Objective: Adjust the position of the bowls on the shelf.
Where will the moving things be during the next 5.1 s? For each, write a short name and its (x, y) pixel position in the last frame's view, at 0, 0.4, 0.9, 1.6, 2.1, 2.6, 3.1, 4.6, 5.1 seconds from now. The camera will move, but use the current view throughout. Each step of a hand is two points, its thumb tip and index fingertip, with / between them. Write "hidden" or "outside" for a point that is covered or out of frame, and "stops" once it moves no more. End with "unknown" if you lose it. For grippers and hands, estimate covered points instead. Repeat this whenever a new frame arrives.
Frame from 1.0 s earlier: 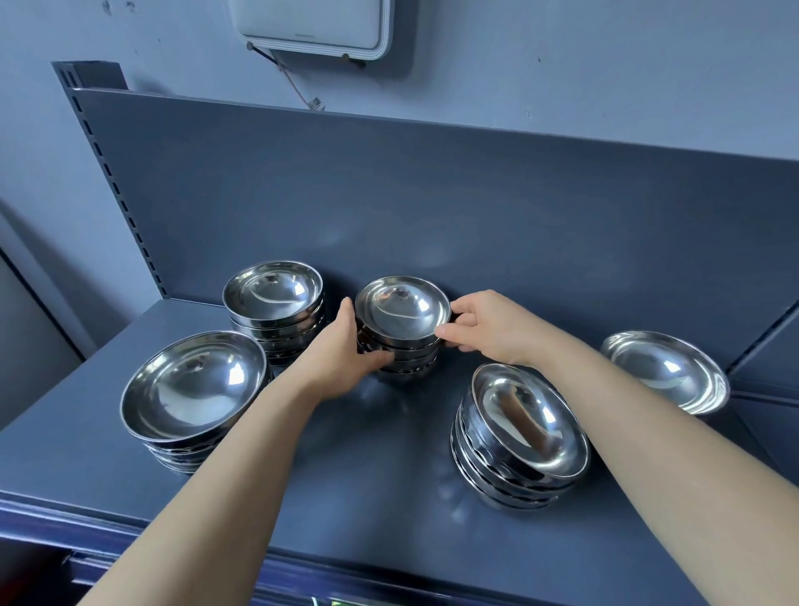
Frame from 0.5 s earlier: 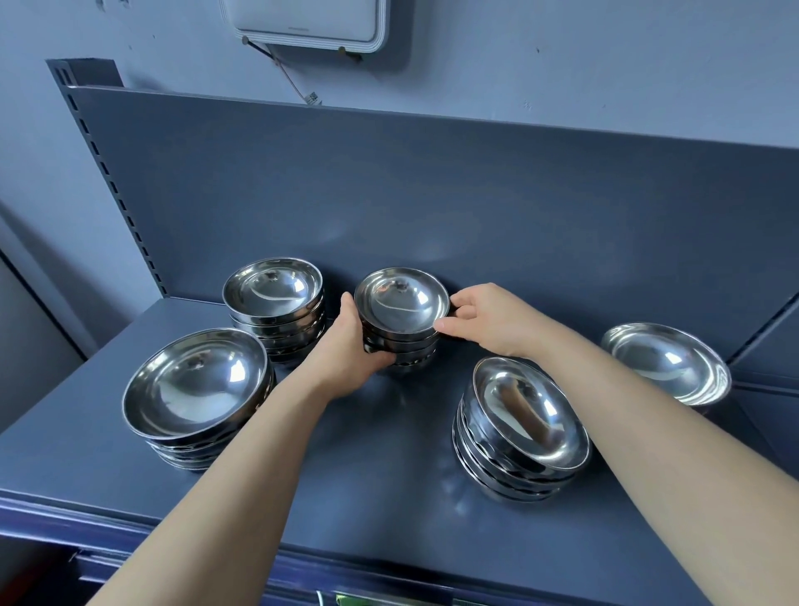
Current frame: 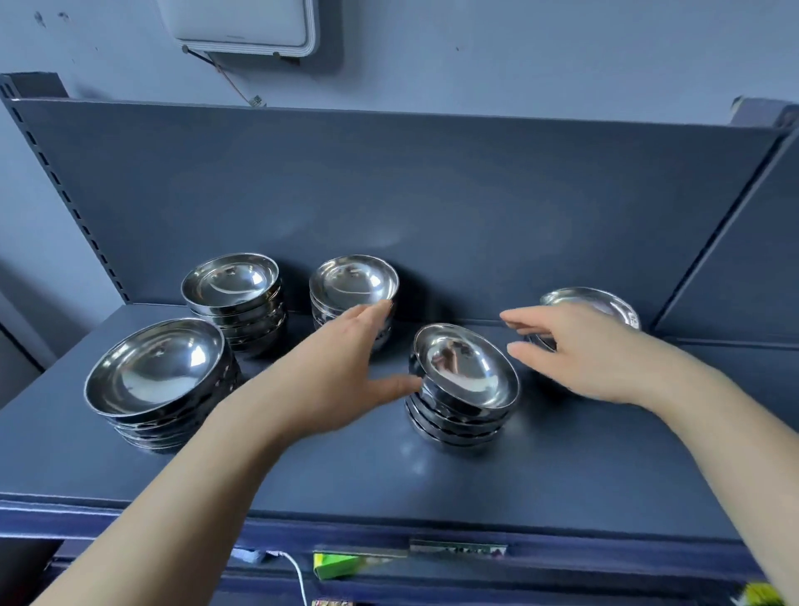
stack of steel bowls: (461, 384) (462, 384) (464, 375) (461, 379) (458, 376) (457, 372) (462, 380) (458, 379) (380, 379)
left hand: (424, 376)/(395, 284) (469, 393)/(436, 329) (469, 403)/(447, 380) (453, 437)/(432, 352) (453, 435)/(431, 358) (454, 422)/(428, 346) (463, 419)/(450, 352) (458, 444)/(430, 359) (375, 444)/(339, 371)
right hand: (508, 345)/(506, 328) (500, 418)/(488, 383) (519, 390)/(508, 386) (496, 432)/(499, 334) (496, 422)/(497, 326) (494, 418)/(494, 330) (499, 422)/(488, 366) (499, 434)/(489, 379) (413, 432)/(417, 389)

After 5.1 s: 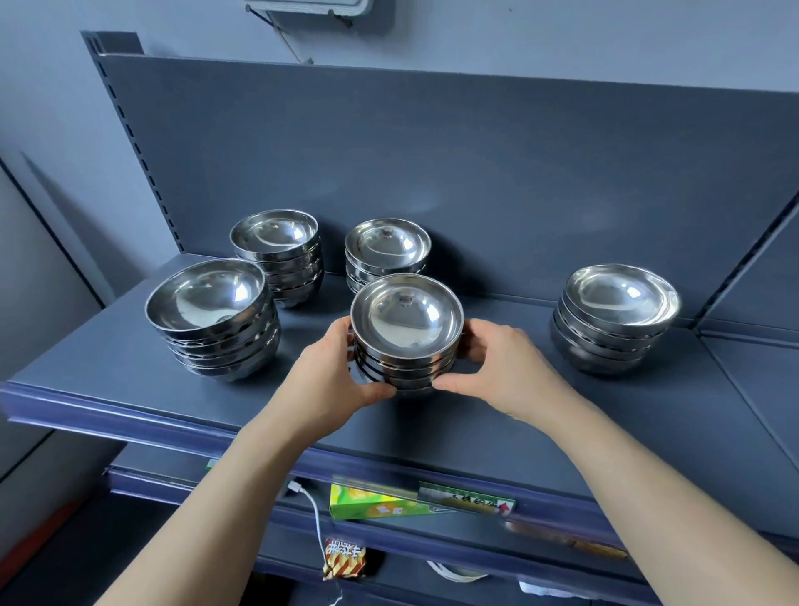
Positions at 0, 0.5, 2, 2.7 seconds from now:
stack of steel bowls: (406, 332) (374, 333) stops
stack of steel bowls: (615, 316) (615, 316) (613, 311) (596, 308)
left hand: (396, 389)/(368, 320) (355, 391)/(343, 324) (615, 336)/(597, 288) (595, 350)/(579, 288)
right hand: (433, 382)/(441, 345) (388, 386)/(415, 343) (650, 338)/(649, 292) (626, 353)/(630, 302)

